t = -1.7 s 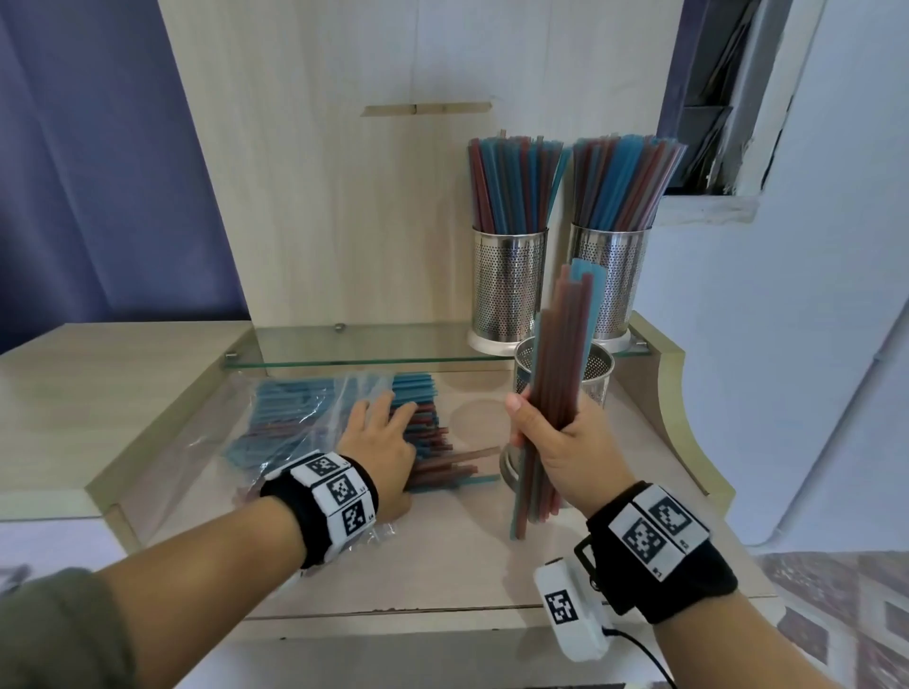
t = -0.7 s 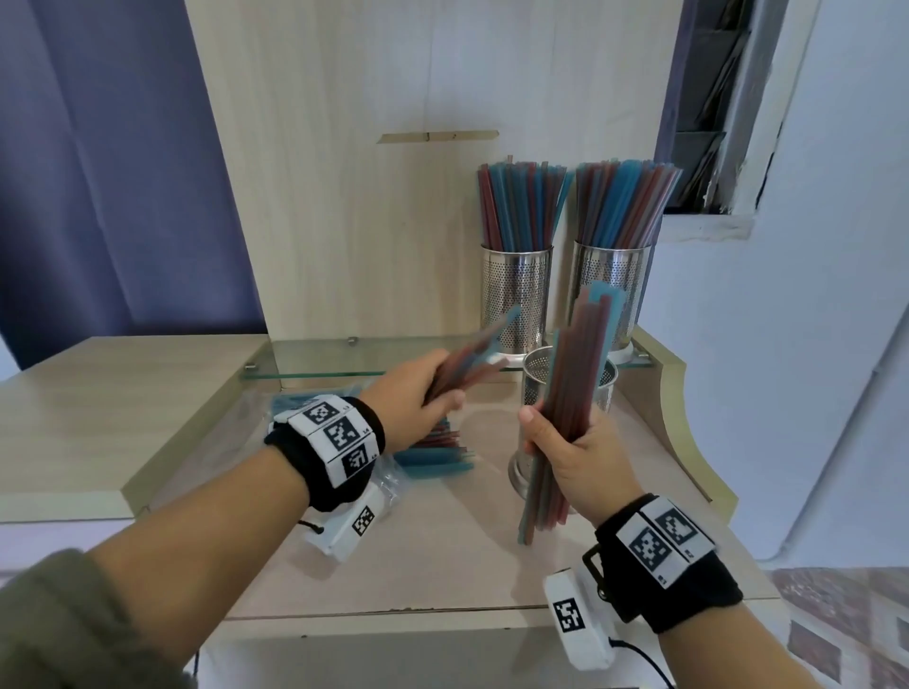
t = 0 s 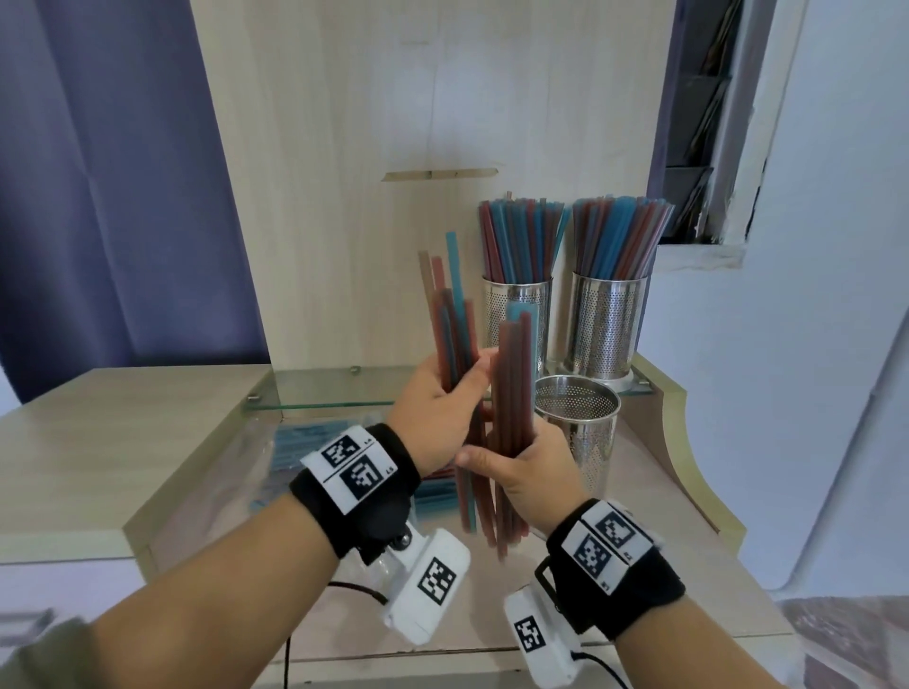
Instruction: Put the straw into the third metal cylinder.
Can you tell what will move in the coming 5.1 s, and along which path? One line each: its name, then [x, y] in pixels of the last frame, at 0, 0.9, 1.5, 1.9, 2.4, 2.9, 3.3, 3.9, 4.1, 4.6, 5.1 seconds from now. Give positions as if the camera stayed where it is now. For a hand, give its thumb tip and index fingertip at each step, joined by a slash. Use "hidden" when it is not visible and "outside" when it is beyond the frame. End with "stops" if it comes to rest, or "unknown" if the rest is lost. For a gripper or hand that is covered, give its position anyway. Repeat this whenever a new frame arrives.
bunch of mostly red straws: [514, 426] [533, 428] [738, 200] [635, 320] [601, 381] [594, 388] stops
bunch of mostly blue straws: hidden hidden hidden hidden hidden hidden hidden hidden hidden [432, 448] [430, 407]
left hand: [490, 351]/[505, 351] [529, 311]/[562, 297] [599, 441]/[546, 360] [597, 448]/[559, 373] [596, 461]/[567, 384] [597, 462]/[572, 388] [475, 448]/[454, 393] [425, 511]/[413, 461] [428, 504]/[418, 460] [455, 460]/[447, 441] [462, 415]/[455, 399]
right hand: [457, 456]/[468, 419] [498, 479]/[496, 460] [646, 230]/[653, 218] [570, 347]/[573, 339] [555, 385]/[545, 377] [592, 438]/[591, 374] [572, 442]/[580, 376] [569, 447]/[587, 380] stops

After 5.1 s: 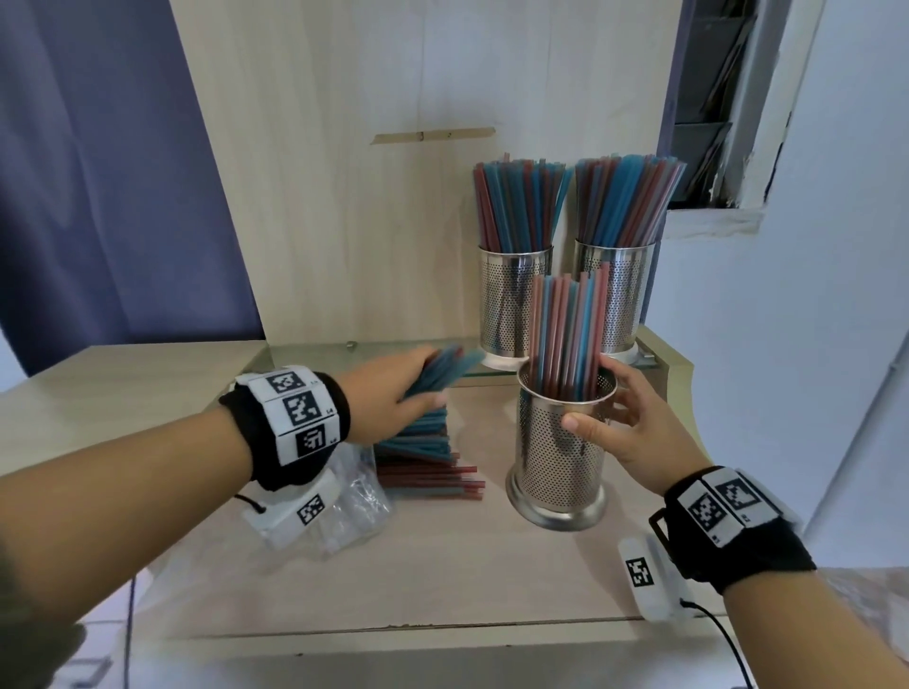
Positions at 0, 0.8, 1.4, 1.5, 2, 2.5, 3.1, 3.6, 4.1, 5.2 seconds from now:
bunch of mostly blue straws: [419, 384] [488, 336] [539, 414] [543, 415] [545, 418] [555, 413] [510, 371] [516, 386] [660, 326] [584, 293]
small handful of red straws: hidden hidden [438, 481] [438, 481] [433, 460] [415, 349] [456, 365] hidden hidden hidden
left hand: [453, 392]/[445, 376] [524, 283]/[532, 320] [425, 496]/[414, 438] [423, 504]/[408, 447] [430, 475]/[424, 446] [457, 317]/[454, 314] [488, 299]/[513, 292] [538, 241]/[523, 145] [530, 347]/[516, 307] [590, 426]/[546, 351]
right hand: [567, 424]/[589, 354] [446, 427]/[472, 382] [491, 436]/[511, 452] [497, 435]/[515, 452] [500, 435]/[520, 452] [502, 442]/[508, 434] [434, 429]/[449, 381] [470, 448]/[477, 428] [570, 381]/[583, 355] [537, 334]/[560, 308]

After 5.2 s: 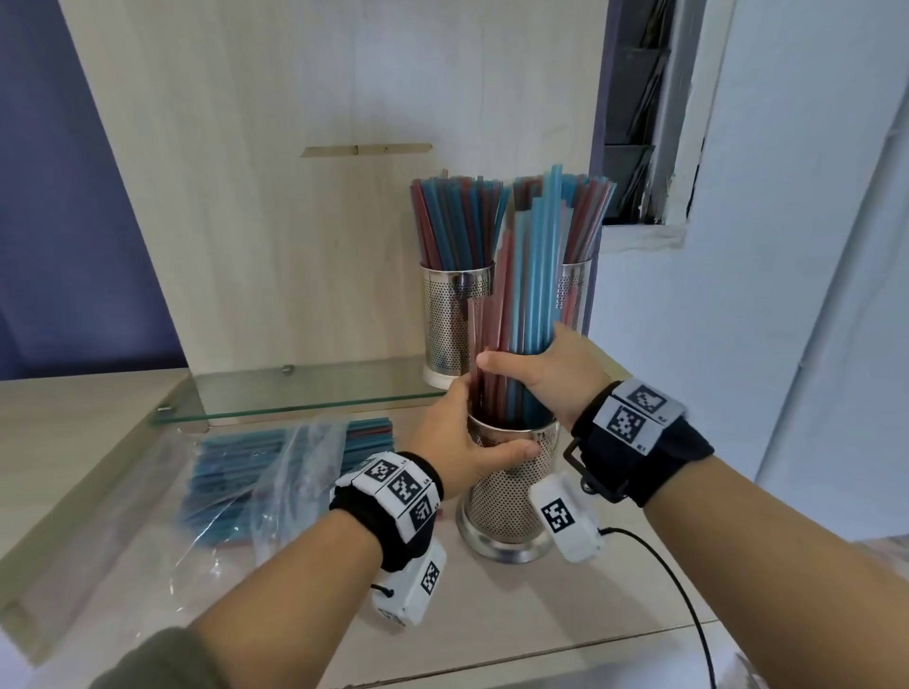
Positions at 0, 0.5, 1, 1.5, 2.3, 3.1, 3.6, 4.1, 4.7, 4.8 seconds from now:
bunch of mostly blue straws: [525, 313] [521, 360] [517, 361] [515, 368] [516, 383] stops
bunch of blue straws with some red: hidden hidden hidden hidden hidden hidden hidden hidden [345, 447] [332, 434]
left hand: [537, 447]/[492, 371] [538, 447]/[500, 369] [536, 449]/[497, 372] [538, 453]/[498, 374] [536, 456]/[484, 375] [392, 462]/[377, 410] [385, 514]/[375, 444] [359, 521]/[348, 480] [372, 475]/[381, 445] [371, 470]/[368, 448]
right hand: [480, 355]/[503, 327] [503, 277]/[574, 202] [496, 303]/[499, 278] [499, 282]/[487, 275] [470, 312]/[458, 286] [501, 474]/[523, 391] [494, 466]/[530, 383] stops

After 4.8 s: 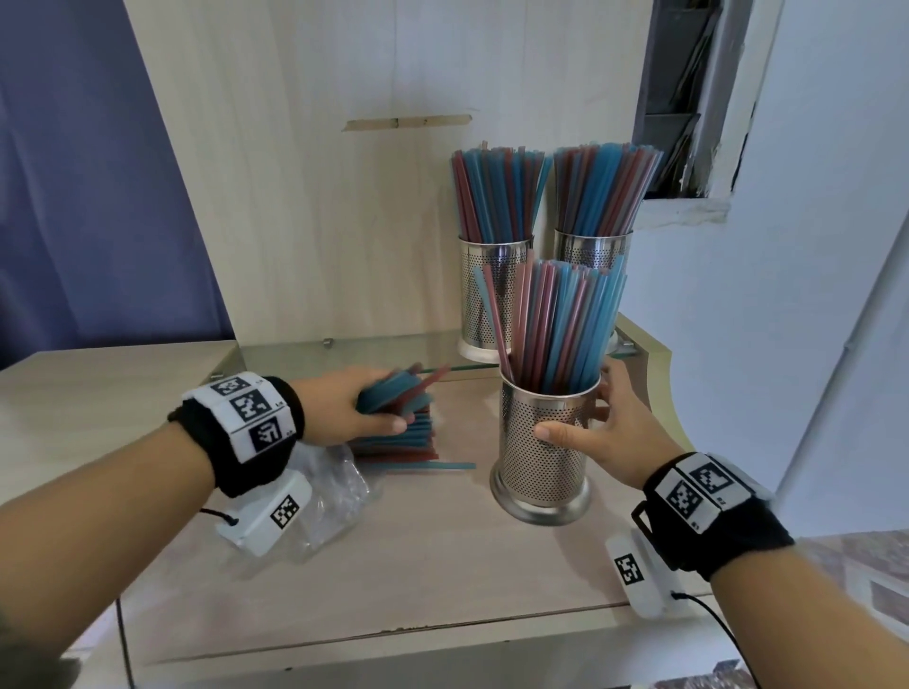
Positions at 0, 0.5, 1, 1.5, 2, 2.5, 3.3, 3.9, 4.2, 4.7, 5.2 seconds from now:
bunch of blue straws with some red: [381, 398] [351, 344] [402, 371] [522, 420] [525, 428] [544, 423] [477, 376] [509, 404] [635, 305] [608, 242] [538, 313]
few red straws with one blue: hidden hidden hidden [407, 462] [405, 461] [388, 363] [421, 338] hidden hidden hidden hidden
left hand: [419, 432]/[413, 413] [398, 307]/[409, 321] [445, 326]/[456, 312] [429, 420]/[414, 392] [391, 471]/[383, 446] [410, 380]/[400, 359] [463, 314]/[472, 278] [512, 259]/[529, 203] [512, 336]/[488, 269] [579, 421]/[514, 302] [571, 419]/[496, 317]
right hand: [539, 432]/[575, 353] [537, 431]/[570, 354] [430, 435]/[464, 361] [477, 429]/[489, 452] [479, 430]/[499, 455] [494, 426]/[504, 448] [417, 403]/[424, 392] [464, 428]/[467, 422] [563, 325]/[570, 315] [544, 268]/[548, 265] [501, 323]/[553, 258]

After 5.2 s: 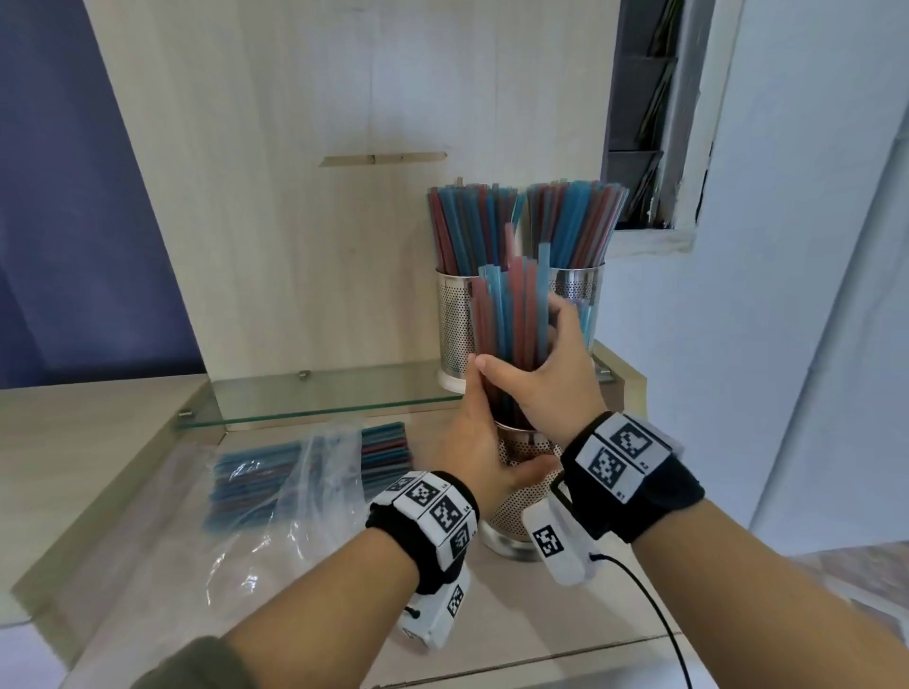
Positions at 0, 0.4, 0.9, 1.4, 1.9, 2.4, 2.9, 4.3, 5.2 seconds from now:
bunch of blue straws with some red: [514, 348] [516, 361] [528, 378] [524, 378] [524, 378] [524, 378] [524, 378] hidden hidden
bunch of red and blue straws: hidden hidden hidden hidden hidden [380, 478] [370, 472] [469, 435] [482, 448]
handful of mostly red straws: hidden hidden hidden hidden hidden hidden hidden [376, 485] [378, 466]
left hand: [550, 452]/[473, 350] [554, 460]/[474, 349] [562, 460]/[480, 349] [436, 469]/[404, 385] [392, 485]/[378, 444] [375, 495]/[365, 460] [379, 480]/[378, 453] [467, 341]/[477, 340] [384, 482]/[382, 455]
right hand: [478, 358]/[527, 293] [497, 290]/[509, 199] [522, 322]/[499, 269] [522, 454]/[549, 355] [510, 462]/[541, 386] [505, 447]/[545, 376] [502, 443]/[546, 374] [425, 441]/[441, 478] [445, 448]/[462, 480]

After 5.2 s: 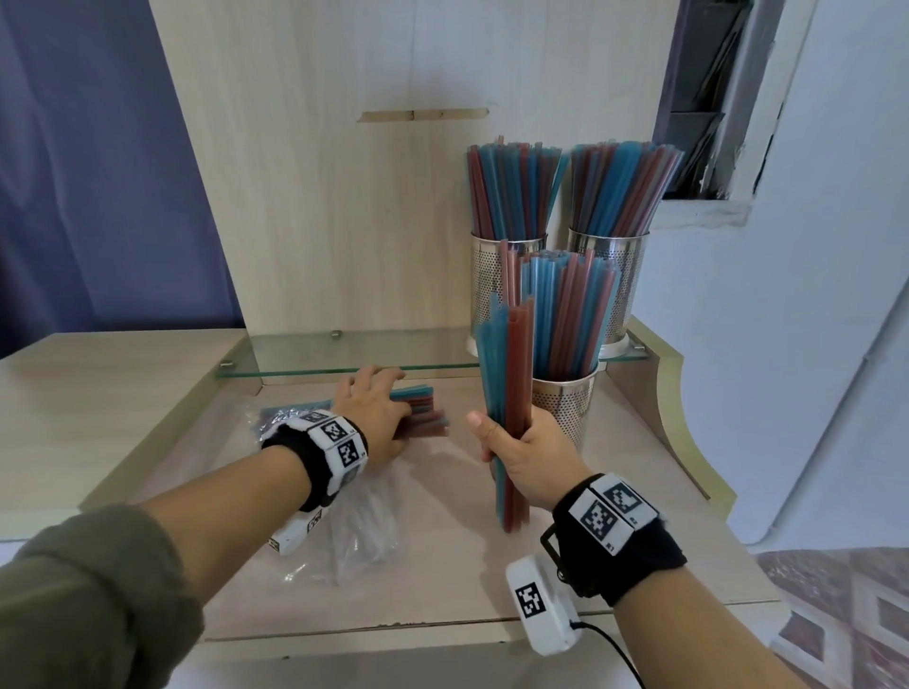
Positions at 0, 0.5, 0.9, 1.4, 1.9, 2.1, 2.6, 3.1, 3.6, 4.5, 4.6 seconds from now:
bunch of red and blue straws: [508, 412] [507, 403] [492, 377] [503, 392] [672, 313] [745, 213] [624, 231] [568, 273] [547, 285] [551, 325] [551, 330]
handful of mostly red straws: [405, 423] [378, 339] [420, 370] hidden hidden hidden hidden hidden hidden hidden hidden
left hand: [410, 440]/[409, 415] [420, 311]/[433, 307] [461, 306]/[481, 289] [500, 242]/[479, 163] [503, 351]/[482, 298] [552, 415]/[500, 310] [576, 412]/[507, 302] [568, 412]/[492, 310] [561, 413]/[497, 310] [573, 414]/[499, 310] [576, 412]/[500, 310]
right hand: [472, 410]/[487, 441] [459, 406]/[468, 412] [420, 410]/[428, 373] [449, 422]/[456, 406] [586, 342]/[599, 326] [638, 243]/[650, 230] [559, 258]/[568, 249] [526, 305]/[539, 297] [528, 291]/[609, 216] [538, 279]/[535, 224] [528, 277]/[525, 201]

